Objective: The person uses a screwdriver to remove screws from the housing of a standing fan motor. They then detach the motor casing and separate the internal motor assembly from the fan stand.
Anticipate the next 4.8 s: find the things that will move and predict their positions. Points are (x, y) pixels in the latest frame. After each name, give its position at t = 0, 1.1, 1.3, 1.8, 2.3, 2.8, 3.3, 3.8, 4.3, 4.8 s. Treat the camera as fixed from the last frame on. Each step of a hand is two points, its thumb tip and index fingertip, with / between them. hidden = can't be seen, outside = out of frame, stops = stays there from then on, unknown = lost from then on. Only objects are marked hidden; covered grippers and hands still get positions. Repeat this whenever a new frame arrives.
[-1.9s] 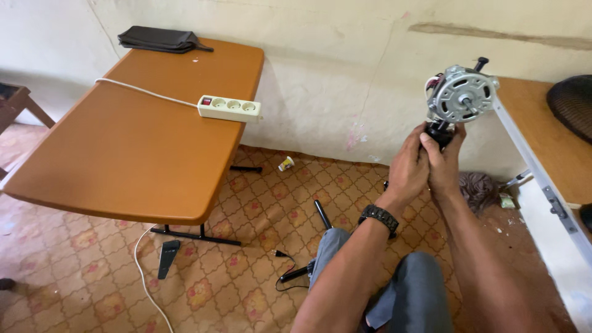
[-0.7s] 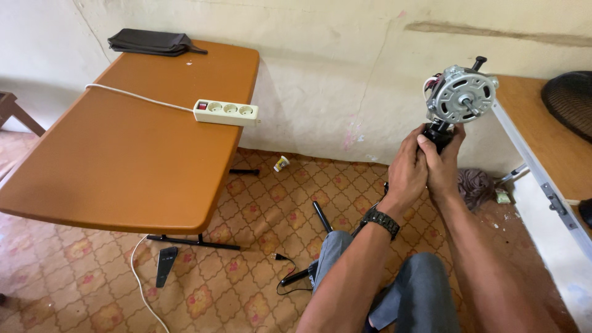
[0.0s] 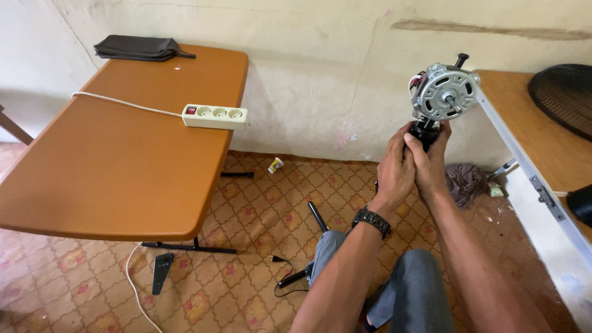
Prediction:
standing fan with exposed motor: (425, 132) (416, 141) (416, 140) (408, 140) (397, 142) (393, 141) (404, 139) stops
red and black screwdriver: hidden hidden hidden hidden hidden hidden outside outside outside (569, 240)
left hand: (409, 145)/(408, 123) (420, 151)/(405, 122) (423, 154)/(402, 120) (425, 154)/(400, 122) (416, 153)/(402, 139) (413, 156)/(404, 141) (421, 150)/(402, 128) stops
right hand: (409, 138)/(441, 114) (415, 140)/(434, 120) (416, 143)/(432, 121) (403, 149)/(426, 122) (414, 151)/(415, 133) (412, 157)/(408, 144) (508, 200)/(507, 188) outside outside (560, 258)/(576, 255)

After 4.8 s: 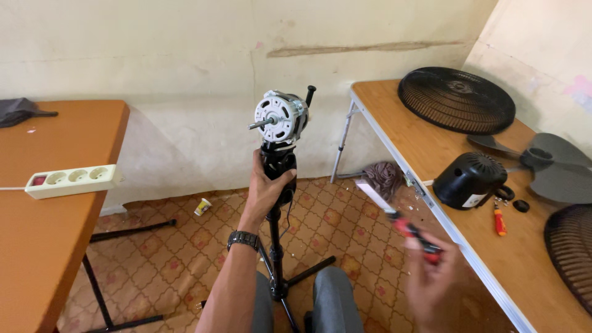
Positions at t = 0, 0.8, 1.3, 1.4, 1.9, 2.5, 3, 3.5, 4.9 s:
red and black screwdriver: (405, 228) (326, 192) (325, 192) (325, 193) (320, 193) (323, 190) (321, 188) stops
left hand: (294, 171)/(275, 153) (291, 172)/(273, 153) (291, 172)/(272, 152) (290, 173)/(272, 152) (290, 173)/(272, 151) (257, 154)/(271, 150) (253, 156)/(260, 139) (255, 157)/(259, 142) (257, 157)/(270, 147)
right hand: (413, 241)/(425, 234) (333, 207)/(343, 195) (332, 208)/(342, 198) (332, 208)/(341, 198) (327, 210)/(338, 201) (327, 203)/(346, 195) (328, 200)/(337, 196) (317, 199)/(335, 191) (319, 193)/(334, 180)

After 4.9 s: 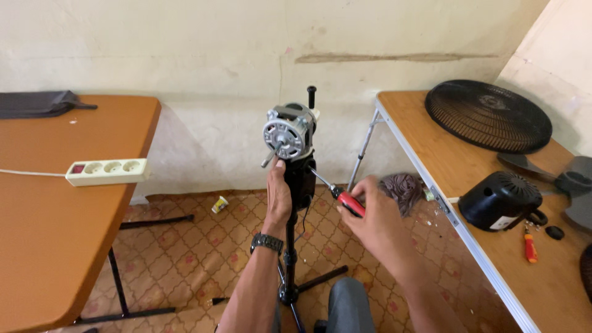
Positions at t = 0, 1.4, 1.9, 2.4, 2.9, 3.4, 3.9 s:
red and black screwdriver: (344, 198) (339, 192) (345, 191) (337, 187) (342, 196) (337, 188) (343, 191)
left hand: (280, 163)/(293, 154) (277, 164)/(285, 150) (278, 164)/(279, 153) (278, 161)/(285, 149) (280, 163)/(288, 153) (274, 161)/(282, 158) (280, 161)/(281, 151)
right hand: (341, 205)/(357, 193) (334, 194)/(345, 195) (346, 203)/(358, 194) (335, 190)/(343, 189) (337, 207)/(348, 193) (333, 194)/(344, 193) (342, 202)/(351, 192)

